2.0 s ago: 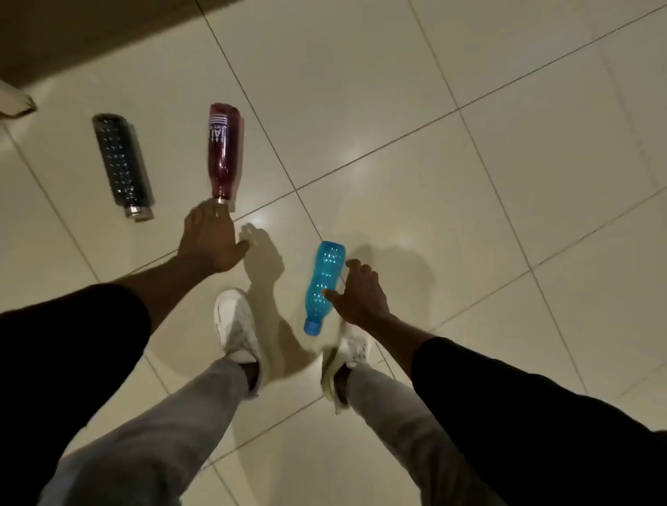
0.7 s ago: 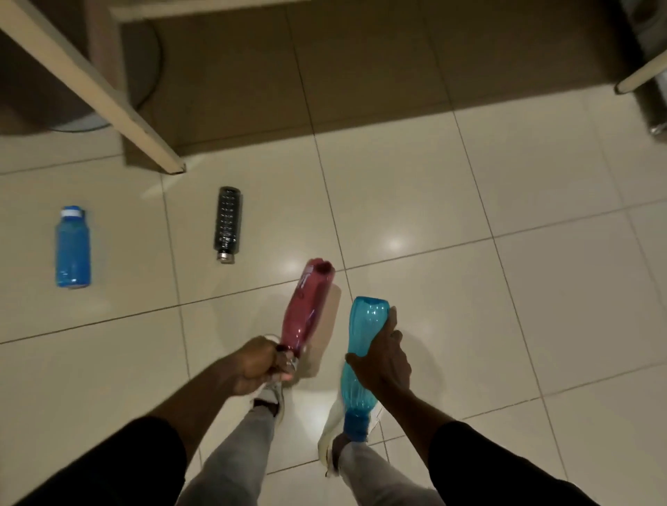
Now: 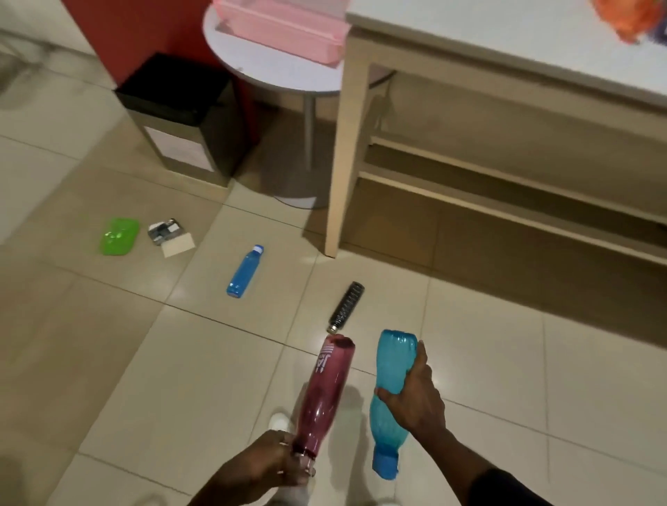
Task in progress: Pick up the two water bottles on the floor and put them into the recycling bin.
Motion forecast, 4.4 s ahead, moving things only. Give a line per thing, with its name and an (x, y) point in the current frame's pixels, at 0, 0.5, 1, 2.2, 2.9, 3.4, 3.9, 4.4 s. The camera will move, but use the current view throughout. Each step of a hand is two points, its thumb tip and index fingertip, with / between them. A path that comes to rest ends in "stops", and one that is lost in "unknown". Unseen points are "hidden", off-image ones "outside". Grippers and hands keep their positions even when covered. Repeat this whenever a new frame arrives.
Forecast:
maroon bottle with steel cap: (324, 396) (213, 294) (152, 193) (9, 58) (86, 54) (143, 68) (167, 93) (170, 100)
translucent teal ribbed bottle: (391, 400) (293, 295) (247, 200) (122, 91) (165, 82) (193, 92) (213, 123) (196, 130)
left hand: (309, 473)/(308, 465) (210, 369)/(214, 360) (169, 254)/(160, 252) (19, 103)/(20, 99) (96, 74)/(95, 81) (153, 80)/(154, 84) (174, 99)/(176, 104) (170, 95)/(172, 101)
right hand: (375, 388)/(422, 341) (267, 282)/(301, 228) (218, 181)/(242, 138) (66, 44)/(107, 25) (127, 39)/(149, 23) (161, 65)/(175, 43) (188, 101)/(198, 80) (187, 97)/(195, 88)

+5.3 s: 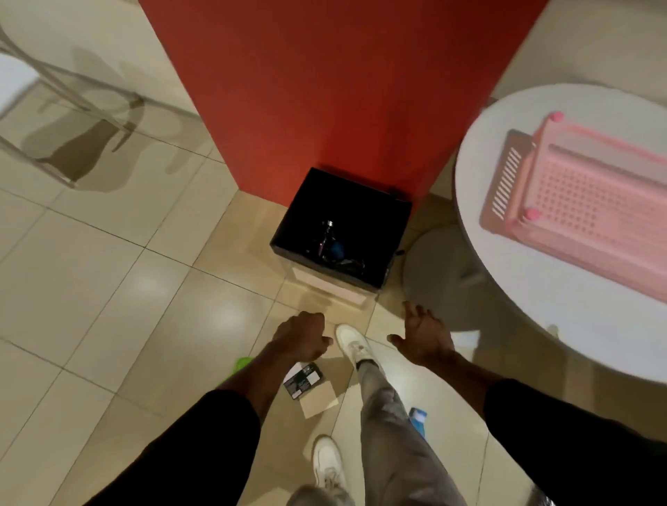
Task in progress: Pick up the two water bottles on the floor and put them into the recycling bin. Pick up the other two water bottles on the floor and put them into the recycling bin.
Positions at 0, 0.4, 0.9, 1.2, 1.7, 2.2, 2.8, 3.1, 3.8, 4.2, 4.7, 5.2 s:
blue bottle with white collar: (418, 423) (418, 423) (418, 423) (418, 423) (418, 423) (418, 423) (407, 455) (417, 488) outside outside (363, 505) (371, 380)
black textured bottle with steel cap: hidden hidden outside outside outside outside outside outside outside outside (469, 494) (450, 358)
left hand: (331, 343)/(318, 332) (368, 468)/(357, 424) outside/(412, 480) outside/(443, 482) outside (431, 476)/(417, 446) (420, 481)/(405, 461) outside/(417, 495) outside outside outside (435, 387)/(389, 380)
right hand: (389, 338)/(409, 307) (462, 446)/(502, 421) outside outside outside outside/(555, 505) outside/(535, 500) outside/(539, 505) outside outside outside/(494, 502) (481, 376)/(477, 347)

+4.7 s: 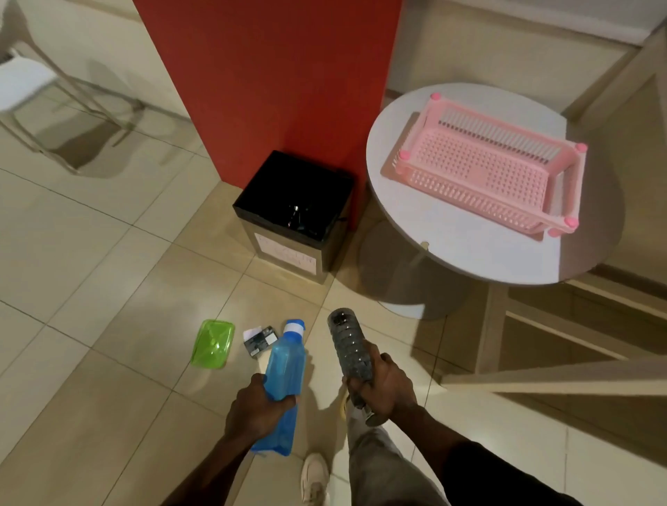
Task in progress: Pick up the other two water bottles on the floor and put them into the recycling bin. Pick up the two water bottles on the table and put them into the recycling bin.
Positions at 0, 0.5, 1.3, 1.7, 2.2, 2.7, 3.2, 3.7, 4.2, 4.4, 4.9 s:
blue bottle with white collar: (281, 388) (300, 299) (287, 245) (291, 224) (302, 217) (302, 217) (302, 217) (302, 217) hidden hidden hidden
black textured bottle with steel cap: (354, 360) (356, 272) (324, 224) (318, 212) (318, 215) (318, 215) hidden hidden hidden hidden hidden
left hand: (299, 395)/(268, 379) (324, 266)/(295, 268) (292, 194)/(273, 201) (293, 183)/(270, 186) (292, 205)/(285, 178) (323, 209)/(322, 183) (407, 277)/(427, 237) (501, 453)/(544, 414) outside outside outside
right hand: (343, 373)/(357, 340) (353, 253)/(362, 246) (309, 186)/(321, 189) (308, 179)/(323, 182) (307, 205)/(323, 196) (333, 192)/(361, 179) (415, 292)/(451, 293) (539, 484)/outside outside outside outside

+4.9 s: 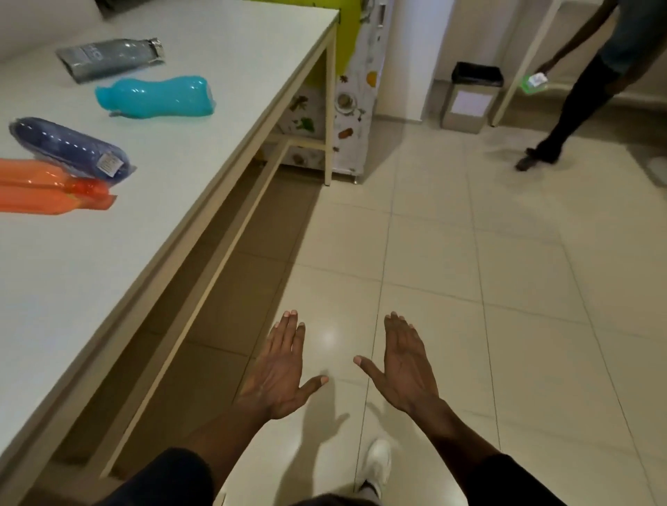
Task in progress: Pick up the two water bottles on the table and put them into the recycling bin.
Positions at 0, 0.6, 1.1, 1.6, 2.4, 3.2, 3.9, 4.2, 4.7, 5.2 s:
navy textured bottle with steel cap: (71, 149) (71, 149) (71, 149) (71, 149) (119, 131) (169, 469) outside outside outside hidden
opaque turquoise curvy bottle: (156, 97) (156, 97) (156, 97) (156, 97) (148, 113) (95, 348) outside outside outside outside
left hand: (330, 367)/(301, 317) (277, 155)/(230, 122) (130, 77)/(66, 58) (108, 130)/(40, 127) (131, 108)/(97, 119) (212, 411)/outside outside outside unknown
right hand: (360, 347)/(390, 309) (288, 161)/(305, 127) (176, 60)/(187, 22) (154, 74)/(144, 39) (144, 81)/(138, 77) (127, 303)/(79, 295) outside outside outside unknown

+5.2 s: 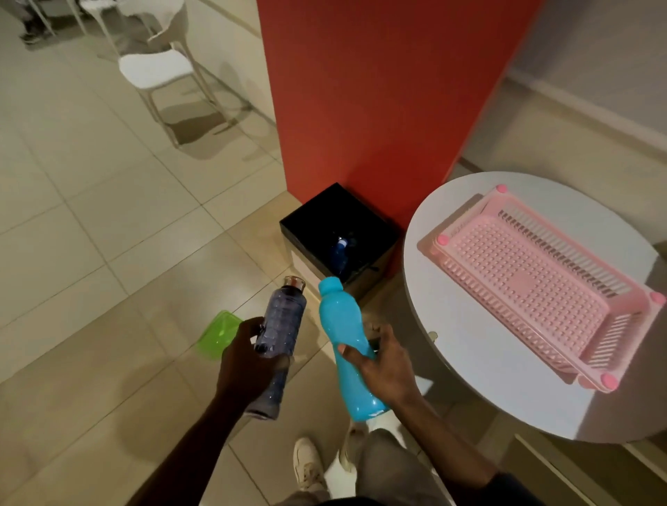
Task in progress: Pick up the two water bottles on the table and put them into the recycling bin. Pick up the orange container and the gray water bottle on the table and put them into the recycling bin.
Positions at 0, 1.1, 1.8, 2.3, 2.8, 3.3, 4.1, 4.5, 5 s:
navy textured bottle with steel cap: (276, 348) (321, 260) (336, 231) (336, 231) (336, 231) hidden hidden hidden hidden
opaque turquoise curvy bottle: (349, 348) (367, 295) (350, 267) (350, 267) (350, 267) hidden hidden hidden hidden
left hand: (293, 356)/(268, 323) (336, 233)/(321, 241) (329, 225)/(319, 220) (333, 244)/(335, 219) (336, 308)/(354, 287) outside/(434, 467) outside outside unknown
right hand: (342, 343)/(365, 327) (359, 232)/(368, 243) (339, 238)/(346, 241) (342, 244)/(362, 241) (383, 288)/(403, 318) outside outside unknown

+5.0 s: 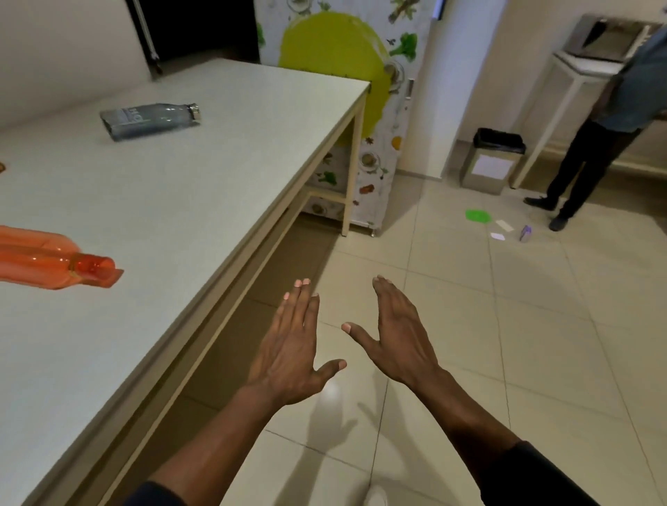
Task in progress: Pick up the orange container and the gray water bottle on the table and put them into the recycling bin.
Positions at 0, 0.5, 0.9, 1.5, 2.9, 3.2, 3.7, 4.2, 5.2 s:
orange square bottle: (47, 259) (47, 259) (47, 259) (47, 259) (67, 307) (83, 415) outside outside hidden
gray H2O bottle with steel cap: (149, 119) (149, 119) (149, 119) (149, 119) (66, 179) (37, 245) outside outside hidden
left hand: (352, 351)/(315, 287) (289, 233)/(224, 188) (172, 182)/(84, 164) (64, 224)/outside (86, 262)/outside (89, 360)/outside outside outside unknown
right hand: (348, 315)/(377, 272) (286, 212)/(298, 167) (205, 169)/(211, 129) (134, 114)/(138, 85) (83, 187)/(36, 158) (63, 262)/outside outside outside unknown

